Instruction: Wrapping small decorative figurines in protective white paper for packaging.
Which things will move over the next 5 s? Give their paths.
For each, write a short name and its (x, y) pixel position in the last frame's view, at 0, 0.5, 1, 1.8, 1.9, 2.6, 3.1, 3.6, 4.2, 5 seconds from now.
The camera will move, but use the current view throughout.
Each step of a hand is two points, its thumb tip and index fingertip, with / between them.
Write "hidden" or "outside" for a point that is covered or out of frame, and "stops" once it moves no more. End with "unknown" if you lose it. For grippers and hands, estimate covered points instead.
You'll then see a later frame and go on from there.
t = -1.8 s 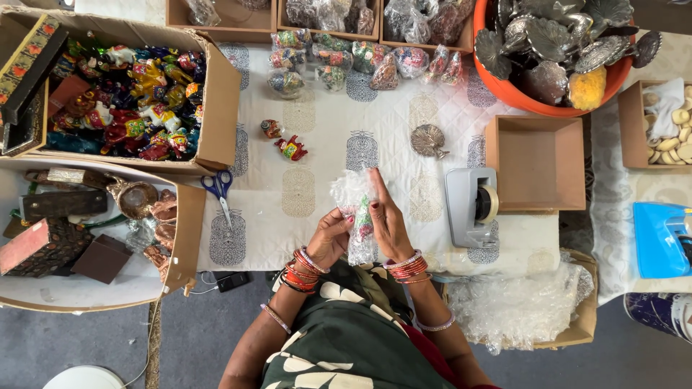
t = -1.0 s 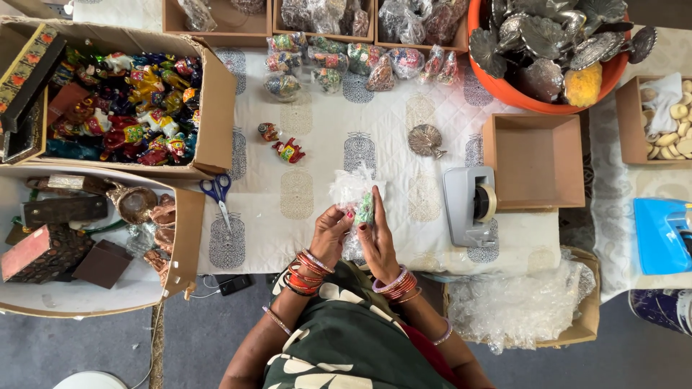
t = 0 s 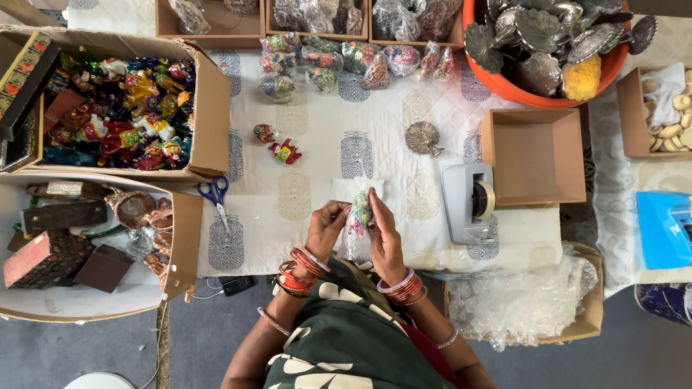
green and pink figurine in clear plastic wrap: (358, 216) (359, 217) (355, 214) (356, 216) (360, 219) (362, 222) (367, 223) (375, 221) (349, 202) (361, 207)
left hand: (348, 211)/(353, 209) (356, 216)/(364, 207) (350, 218)/(356, 207) (352, 213)/(359, 200) (354, 214)/(363, 202) (349, 210)/(354, 199) (354, 214)/(356, 211) (374, 244)/(369, 206) (349, 211)/(338, 190) (365, 230)/(348, 188)
right hand: (369, 222)/(373, 194) (376, 220)/(401, 184) (409, 211)/(406, 207) (414, 202)/(409, 203) (404, 203)/(399, 206) (370, 217)/(371, 200) (365, 214)/(377, 206) (368, 212)/(394, 190) (387, 213)/(390, 200) (408, 196)/(400, 182)

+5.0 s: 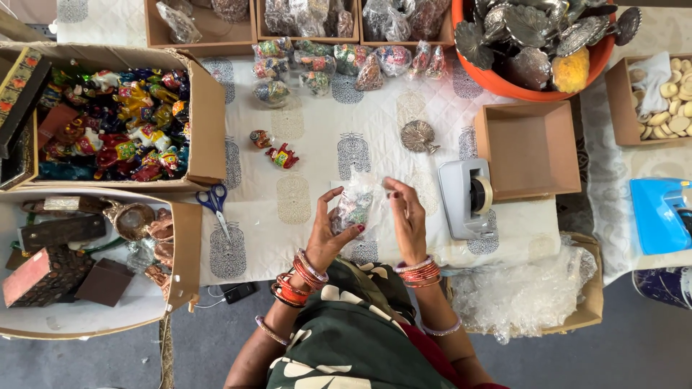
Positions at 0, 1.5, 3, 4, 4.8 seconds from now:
green and pink figurine in clear plastic wrap: (355, 207) (351, 205) (355, 214) (361, 222) (360, 222)
left hand: (359, 230)/(341, 189) (355, 224)/(335, 189) (367, 244)/(362, 213) (333, 215)/(354, 213) (361, 235)/(359, 212)
right hand: (401, 194)/(393, 180) (404, 192)/(401, 182) (376, 212)/(381, 200) (354, 225)/(353, 200) (387, 221)/(395, 215)

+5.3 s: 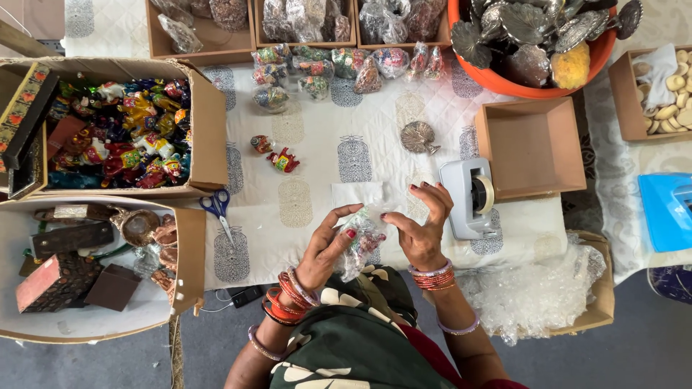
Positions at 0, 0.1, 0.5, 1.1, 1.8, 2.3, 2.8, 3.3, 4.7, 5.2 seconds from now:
green and pink figurine in clear plastic wrap: (361, 237) (361, 237) (361, 225) (369, 224) (368, 221) (363, 222) (361, 221) (361, 224) (368, 221) (371, 221)
left hand: (352, 232)/(360, 208) (355, 235)/(360, 209) (356, 240)/(361, 214) (357, 245)/(364, 219) (360, 234)/(364, 211) (361, 229)/(364, 207) (361, 227)/(365, 208) (354, 216)/(362, 209) (368, 227)/(366, 210) (369, 228)/(369, 211)
right hand: (391, 210)/(385, 214) (392, 209)/(385, 212) (413, 206)/(428, 181) (379, 227)/(383, 206) (379, 221)/(382, 202) (379, 227)/(376, 218) (373, 227)/(368, 220) (373, 231)/(367, 225) (405, 223)/(401, 215) (400, 220)/(406, 203)

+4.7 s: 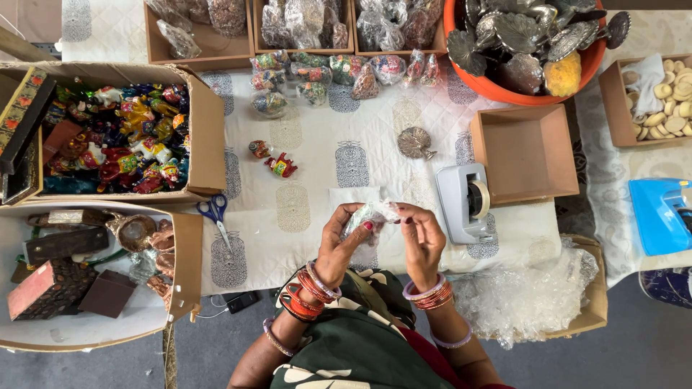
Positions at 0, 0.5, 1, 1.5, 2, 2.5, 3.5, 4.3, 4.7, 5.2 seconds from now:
green and pink figurine in clear plastic wrap: (368, 220) (370, 220) (378, 227) (384, 260) (392, 292) (400, 295) (371, 248) (363, 215) (378, 224) (384, 218)
left hand: (368, 226)/(366, 209) (369, 227)/(369, 210) (376, 238)/(378, 221) (385, 283)/(375, 252) (371, 307)/(390, 282) (371, 296)/(399, 280) (377, 266)/(372, 234) (354, 216)/(362, 208) (361, 227)/(362, 207) (370, 228)/(368, 214)
right hand: (404, 222)/(401, 214) (399, 219)/(406, 203) (405, 211)/(419, 200) (403, 238)/(392, 211) (400, 288)/(380, 237) (396, 293)/(351, 249) (421, 197)/(386, 196) (364, 275)/(368, 215) (386, 236)/(384, 213) (381, 236)/(383, 224)

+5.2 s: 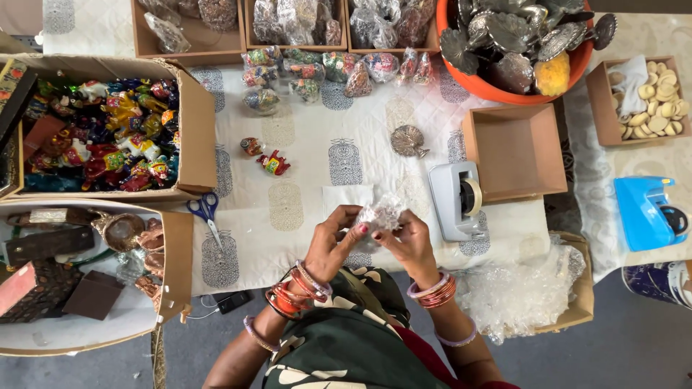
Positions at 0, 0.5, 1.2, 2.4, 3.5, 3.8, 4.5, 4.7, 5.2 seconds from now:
green and pink figurine in clear plastic wrap: (378, 217) (367, 215) (363, 216) (364, 227) (360, 239) (361, 237) stops
left hand: (365, 227)/(362, 214) (352, 215)/(359, 210) (354, 222)/(361, 208) (357, 228)/(367, 218) (371, 229)/(372, 234) (373, 228)/(374, 230) (376, 232)/(376, 228) (377, 236)/(374, 228) (381, 237)/(375, 223)
right hand: (376, 236)/(377, 223) (371, 229)/(373, 207) (386, 219)/(385, 205) (386, 218)/(388, 212) (386, 218)/(389, 213) (388, 220)/(389, 213) (395, 223)/(392, 216) (389, 227)/(389, 220) (385, 225)/(386, 218)

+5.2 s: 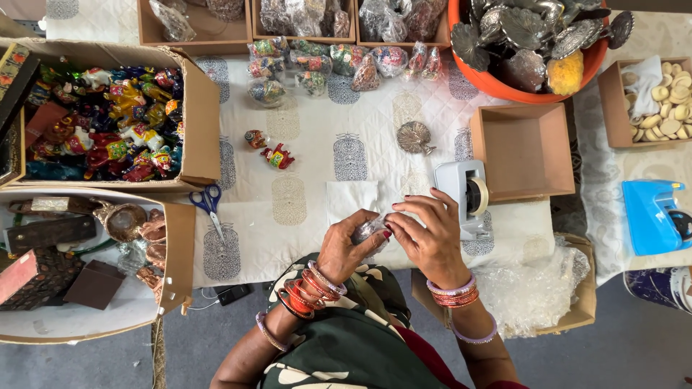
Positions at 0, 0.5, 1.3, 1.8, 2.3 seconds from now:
green and pink figurine in clear plastic wrap: (370, 232) (376, 234) (369, 226) stops
left hand: (385, 235)/(379, 220) (386, 236)/(377, 219) (370, 227)/(364, 212) (361, 217)/(366, 204) (364, 216)/(364, 205)
right hand: (390, 223)/(391, 217) (400, 219)/(397, 196) (383, 220)/(380, 209) (373, 231)/(370, 220) (375, 234)/(376, 230)

